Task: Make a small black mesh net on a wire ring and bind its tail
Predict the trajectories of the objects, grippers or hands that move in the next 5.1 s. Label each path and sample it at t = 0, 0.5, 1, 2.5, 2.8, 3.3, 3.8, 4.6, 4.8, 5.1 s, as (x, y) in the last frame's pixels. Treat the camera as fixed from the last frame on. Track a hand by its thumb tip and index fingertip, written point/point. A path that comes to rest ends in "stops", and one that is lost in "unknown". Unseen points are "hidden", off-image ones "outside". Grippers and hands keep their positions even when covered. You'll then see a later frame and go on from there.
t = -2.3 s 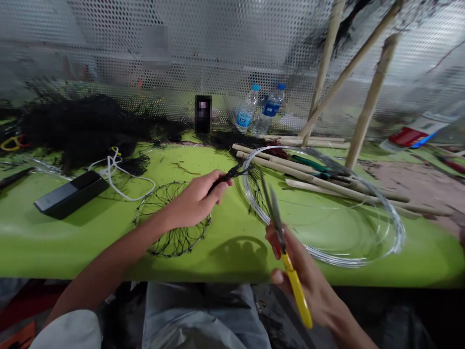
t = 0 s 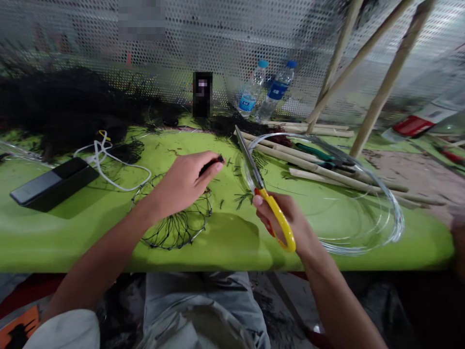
scissors with red and yellow handles: (262, 192) (223, 176) (227, 176) (227, 176) (227, 176) (227, 176) (212, 175) (270, 155) stops
small black net on a wire ring: (174, 215) (182, 217) (186, 197) (172, 205) (170, 205) (173, 207) (168, 218) (131, 197) hidden hidden
left hand: (224, 164)/(221, 169) (226, 163)/(230, 160) (233, 178)/(236, 174) (243, 176)/(236, 183) (232, 170)/(235, 171) (231, 167)/(238, 166) (198, 135)/(204, 134) unknown
right hand: (244, 198)/(263, 213) (217, 169)/(229, 177) (252, 161)/(243, 163) (229, 174)/(231, 181) (227, 172)/(230, 180) (248, 156)/(233, 154) (212, 183)/(221, 179) (269, 158)/(280, 154) unknown

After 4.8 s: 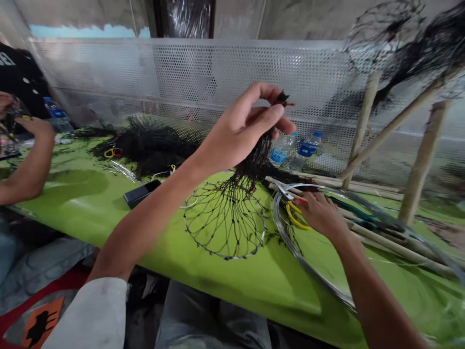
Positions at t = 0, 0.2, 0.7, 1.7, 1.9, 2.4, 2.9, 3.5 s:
small black net on a wire ring: (226, 213) (229, 240) (230, 212) (224, 215) (225, 215) (219, 213) stops
coil of silver wire: (371, 260) (371, 260) (371, 260) (367, 256) (367, 255) (364, 251) (361, 251) (365, 257)
left hand: (282, 107)/(277, 111) (270, 107)/(260, 107) (205, 172)/(201, 169) (236, 209)/(239, 206) (246, 218)/(250, 213) (242, 216)/(246, 210) (239, 219)/(245, 212) (231, 198)/(238, 179)

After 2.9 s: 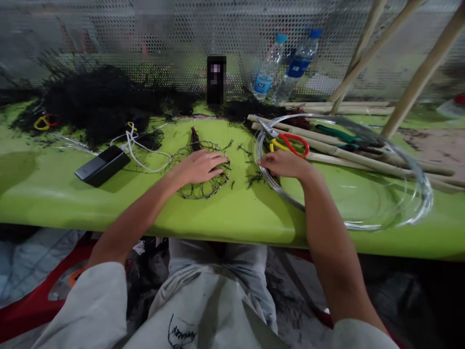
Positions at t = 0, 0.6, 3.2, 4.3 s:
coil of silver wire: (343, 172) (347, 175) (346, 182) (341, 151)
left hand: (222, 169)/(228, 160) (205, 147)/(212, 121) (131, 3)/outside (107, 28)/outside
right hand: (258, 162)/(269, 171) (268, 174)/(270, 166) (298, 160)/(299, 143) (277, 175)/(270, 167)

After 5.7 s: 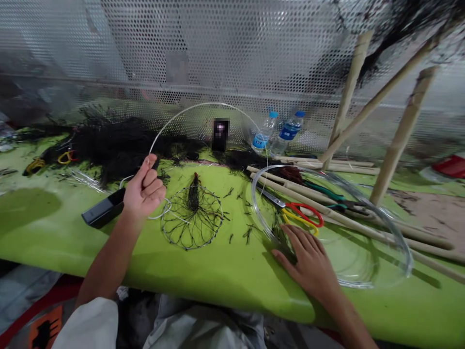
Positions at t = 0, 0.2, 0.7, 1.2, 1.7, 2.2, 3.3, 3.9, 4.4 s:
single curved strand of silver wire: (214, 103) (221, 91) (209, 141) (197, 161) (199, 169) (200, 169) (196, 172) (209, 175) (205, 177)
left hand: (144, 164)/(149, 158) (141, 162)/(144, 160) (155, 193)/(162, 183) (151, 227)/(150, 214) (157, 222)/(151, 236) (161, 213)/(154, 227) (154, 214)/(154, 209) (181, 190)/(182, 192) (177, 188)/(177, 191)
right hand: (276, 249)/(281, 225) (280, 218)/(297, 196) (265, 193)/(255, 197) (233, 214)/(232, 207) (243, 215)/(239, 214) (234, 214)/(232, 206) (236, 206)/(232, 208) (243, 206)/(237, 208) (236, 215)/(231, 212)

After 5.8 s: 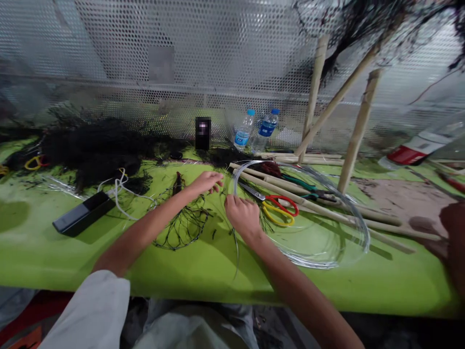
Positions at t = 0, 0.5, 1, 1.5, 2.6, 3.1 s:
single curved strand of silver wire: (207, 184) (220, 158) (203, 139) (172, 126) outside (151, 124)
left hand: (224, 179)/(222, 178) (217, 163)/(219, 165) (183, 141)/(190, 138) (127, 122)/(134, 115) outside (79, 154)/(80, 145)
right hand: (232, 202)/(229, 205) (222, 203)/(223, 194) (229, 207)/(228, 202) (233, 203)/(233, 203) (230, 199)/(228, 199) (224, 169)/(218, 172)

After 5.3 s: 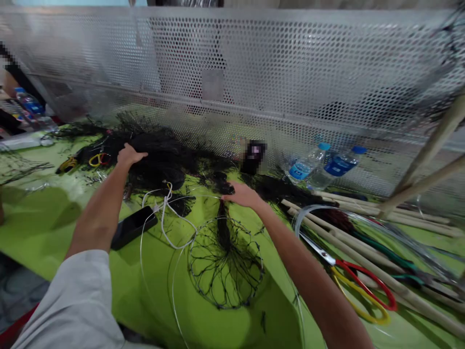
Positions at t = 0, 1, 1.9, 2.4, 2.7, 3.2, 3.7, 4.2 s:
scissors with red and yellow handles: (343, 271) (343, 271) (343, 271) (343, 271) (343, 271) (343, 271) (338, 268) (361, 266)
long bundle of black mesh netting: (156, 160) (220, 136) (236, 135) (273, 137) (286, 126) (184, 182) (135, 192) (135, 198)
left hand: (156, 141)/(155, 137) (214, 134)/(224, 129) (188, 129)/(190, 123) (195, 158)/(188, 161) (195, 146)/(188, 156) (189, 125)/(186, 150) (178, 122)/(182, 142) (192, 131)/(182, 144)
right hand: (223, 194)/(225, 186) (210, 153)/(214, 119) (286, 163)/(288, 153) (379, 145)/(374, 133) (385, 165)/(392, 183) (323, 252)/(302, 228) (345, 285)/(341, 271) (368, 278)/(361, 266)

